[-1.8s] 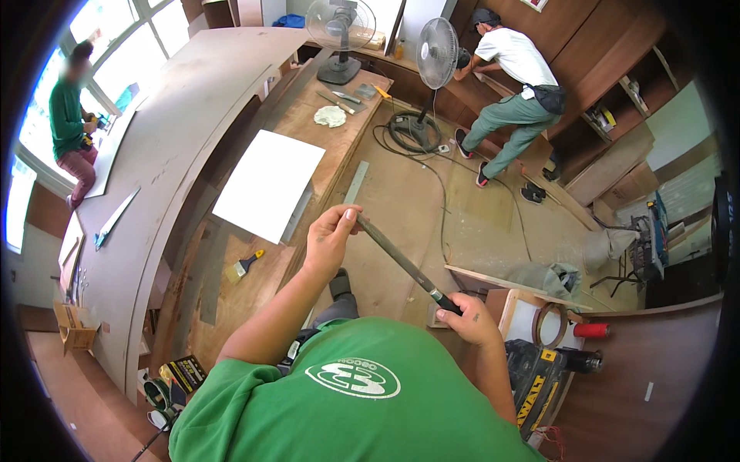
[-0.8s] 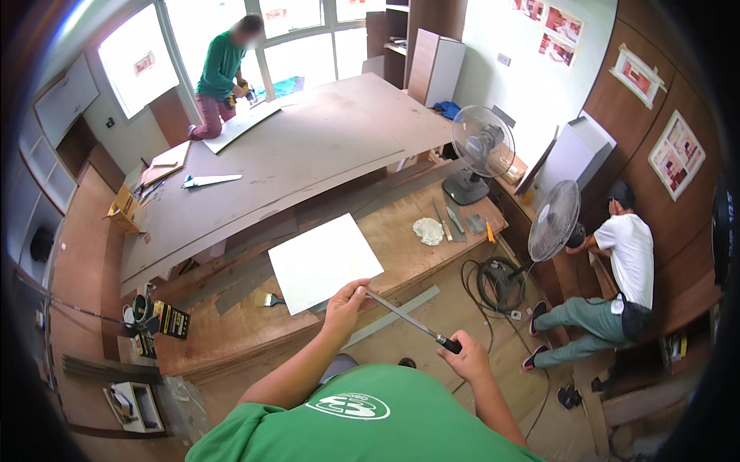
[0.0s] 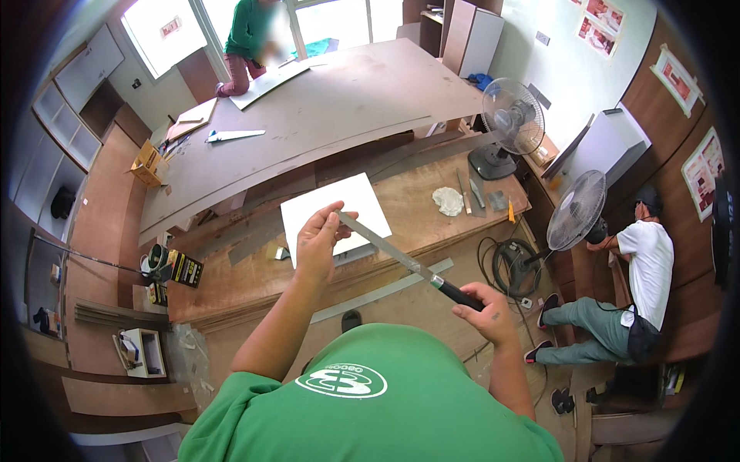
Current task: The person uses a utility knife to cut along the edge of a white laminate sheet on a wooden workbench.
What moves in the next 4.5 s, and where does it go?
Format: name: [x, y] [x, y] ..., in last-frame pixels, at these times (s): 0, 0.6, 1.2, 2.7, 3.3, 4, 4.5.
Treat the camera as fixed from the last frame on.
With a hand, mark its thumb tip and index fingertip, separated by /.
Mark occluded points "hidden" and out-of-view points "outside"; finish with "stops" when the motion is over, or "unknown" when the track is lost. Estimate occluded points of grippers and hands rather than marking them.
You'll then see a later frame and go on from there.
long metal file with black handle: [409, 262] [440, 269] [426, 274] [452, 281] [451, 298] [472, 333] hidden
left hand: [332, 213]/[343, 205] [357, 228]/[363, 211] [359, 223]/[351, 205] [429, 241]/[439, 230] [426, 246]/[434, 239] [419, 297]/[425, 296] outside/[635, 417]
right hand: [454, 309]/[460, 296] [498, 313]/[502, 288] [471, 326]/[470, 292] [455, 312]/[455, 310] [448, 318]/[446, 315] [464, 344]/[465, 349] [454, 307]/[457, 313]

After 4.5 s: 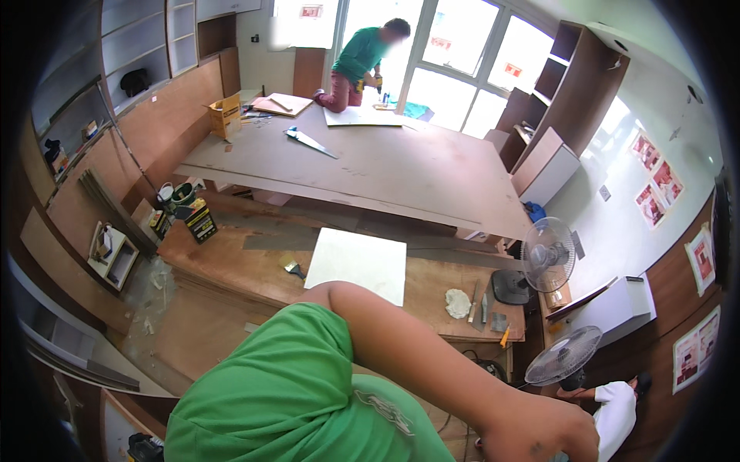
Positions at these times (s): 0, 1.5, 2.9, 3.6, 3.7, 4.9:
right hand: [424, 390]/[423, 397] [417, 365]/[418, 372] [419, 371]/[422, 378] [416, 421]/[419, 427] [416, 427]/[418, 433] [404, 305]/[404, 305]

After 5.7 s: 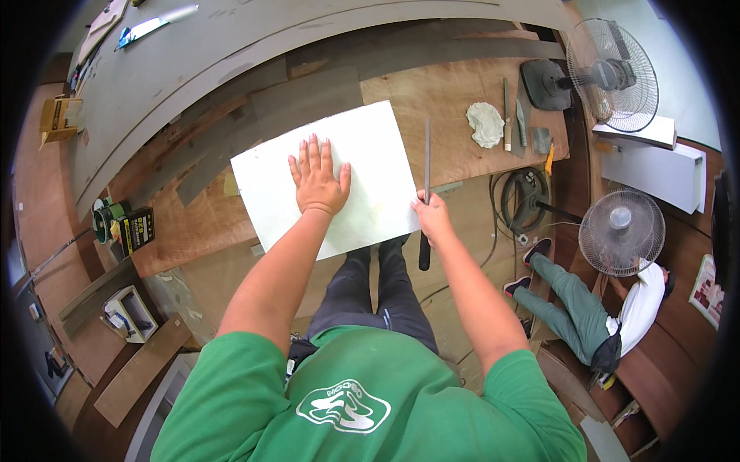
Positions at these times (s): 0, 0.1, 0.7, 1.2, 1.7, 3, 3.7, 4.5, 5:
long metal file with black handle: [427, 194] [425, 194] [440, 210] [426, 222] [429, 220] [430, 210] [425, 200] [421, 192] [429, 207]
right hand: [411, 201]/[411, 200] [411, 201]/[411, 199] [435, 214]/[438, 211] [424, 228]/[421, 221] [427, 224]/[426, 224] [426, 211]/[421, 214] [421, 199]/[421, 206] [418, 192]/[417, 195] [418, 214]/[420, 210]

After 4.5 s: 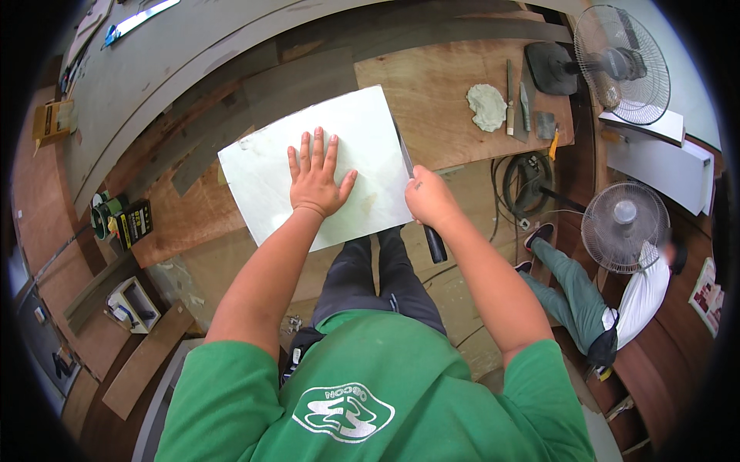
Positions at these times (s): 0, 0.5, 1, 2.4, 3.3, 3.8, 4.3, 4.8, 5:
long metal file with black handle: [416, 182] [425, 199] [419, 202] [428, 198] [419, 191] [416, 190] [413, 192] [426, 204] [423, 218]
right hand: [413, 182]/[413, 185] [412, 206]/[416, 201] [412, 217]/[412, 222] [422, 202]/[426, 214] [409, 190]/[416, 200] [408, 188]/[413, 195] [409, 190]/[412, 186] [422, 207]/[431, 214] [420, 218]/[429, 222]

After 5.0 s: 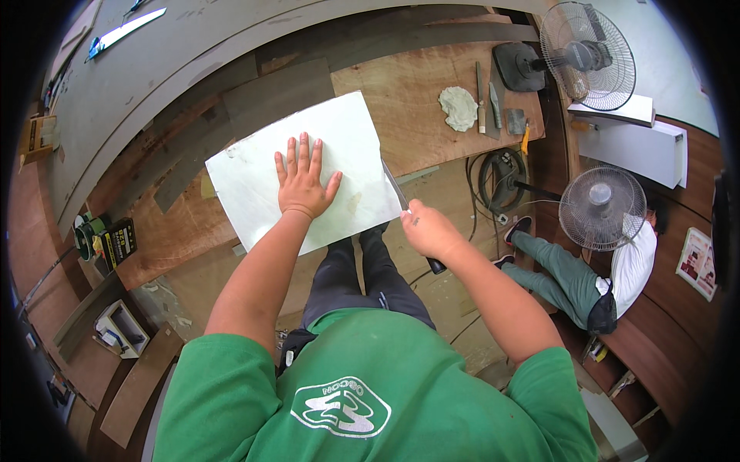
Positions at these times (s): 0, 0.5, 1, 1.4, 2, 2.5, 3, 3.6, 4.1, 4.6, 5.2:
long metal file with black handle: [408, 213] [407, 215] [408, 215] [413, 233] [409, 218] [411, 191] [403, 186] [461, 192] [419, 192] [397, 186] [401, 222]
right hand: [405, 212]/[414, 216] [399, 210]/[407, 211] [400, 212]/[407, 211] [409, 237]/[417, 237] [408, 224]/[417, 224] [400, 201]/[404, 208] [394, 196]/[399, 202] [455, 206]/[458, 206] [410, 206]/[412, 205] [388, 202]/[390, 202] [400, 236]/[402, 217]

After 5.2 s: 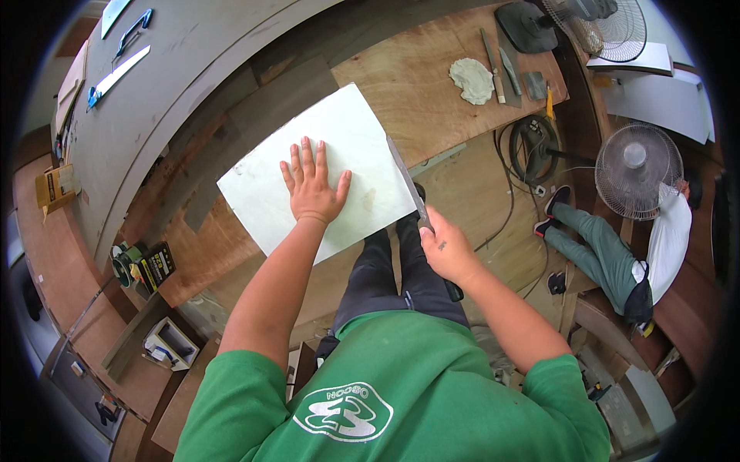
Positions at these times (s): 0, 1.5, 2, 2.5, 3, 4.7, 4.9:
long metal file with black handle: [422, 214] [426, 211] [424, 215] [439, 203] [425, 211] [406, 156] [406, 154]
right hand: [422, 229]/[423, 209] [422, 212]/[425, 201] [419, 209]/[419, 190] [432, 214]/[431, 200] [418, 212]/[421, 222] [398, 177]/[403, 172] [400, 176]/[406, 173]

